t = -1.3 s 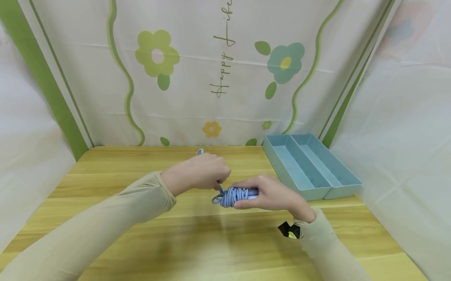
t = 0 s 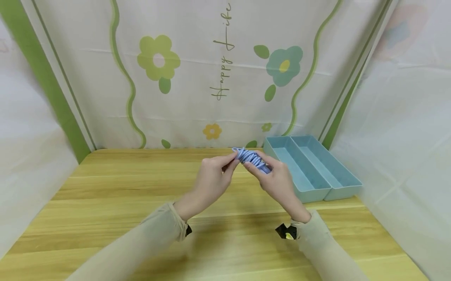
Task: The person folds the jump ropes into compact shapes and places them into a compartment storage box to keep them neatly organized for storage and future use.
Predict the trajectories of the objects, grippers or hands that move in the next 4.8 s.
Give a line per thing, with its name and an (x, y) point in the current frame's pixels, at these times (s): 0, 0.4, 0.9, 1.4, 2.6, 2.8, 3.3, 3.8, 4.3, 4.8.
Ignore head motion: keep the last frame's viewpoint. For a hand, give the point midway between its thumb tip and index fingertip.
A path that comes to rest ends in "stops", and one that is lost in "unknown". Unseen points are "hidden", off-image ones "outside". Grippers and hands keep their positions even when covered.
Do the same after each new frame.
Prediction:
light blue jump rope: (253, 160) (252, 160) (247, 163) (247, 163) (235, 176) (236, 175) (236, 174) (237, 174) (238, 176) (238, 179)
left hand: (240, 158) (236, 163) (231, 170) (230, 171) (217, 177) (218, 173) (216, 179) (217, 175) (216, 168) (219, 177)
right hand: (247, 159) (247, 160) (244, 163) (244, 163) (234, 177) (235, 176) (236, 176) (236, 175) (235, 178) (235, 181)

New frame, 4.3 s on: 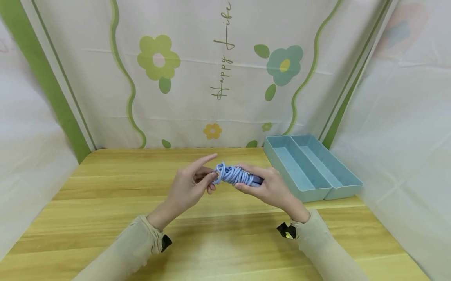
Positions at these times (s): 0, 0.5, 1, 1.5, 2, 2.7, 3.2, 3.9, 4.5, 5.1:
light blue jump rope: (239, 176) (238, 179) (240, 175) (239, 177) (238, 181) (237, 182) (236, 186) (233, 190) stops
left hand: (217, 168) (220, 177) (221, 177) (221, 181) (218, 179) (218, 173) (217, 171) (214, 169) stops
right hand: (236, 178) (236, 181) (238, 177) (237, 179) (234, 183) (234, 186) (232, 190) stops

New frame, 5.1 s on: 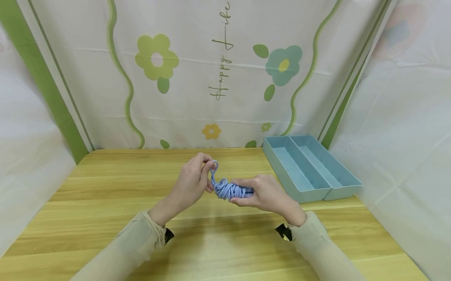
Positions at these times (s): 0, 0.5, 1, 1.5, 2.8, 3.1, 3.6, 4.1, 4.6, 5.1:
light blue jump rope: (233, 190) (232, 190) (232, 191) (231, 191) (231, 185) (231, 183) (236, 187) (247, 181) (258, 169) (278, 160)
left hand: (213, 166) (212, 166) (210, 165) (207, 162) (201, 167) (202, 168) (204, 171) (204, 177) (198, 178) (195, 179)
right hand: (230, 194) (230, 193) (229, 194) (228, 195) (233, 192) (234, 191) (238, 196) (250, 189) (260, 177) (281, 169)

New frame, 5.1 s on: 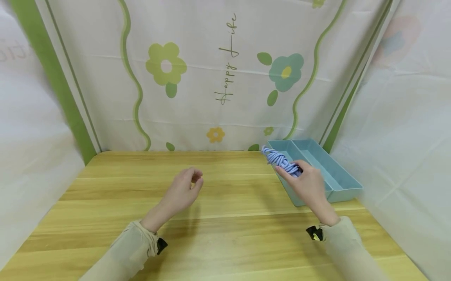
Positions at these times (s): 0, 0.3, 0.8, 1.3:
light blue jump rope: (282, 162) (291, 162) (300, 161) (304, 164)
right hand: (285, 170) (293, 170) (302, 170) (306, 172)

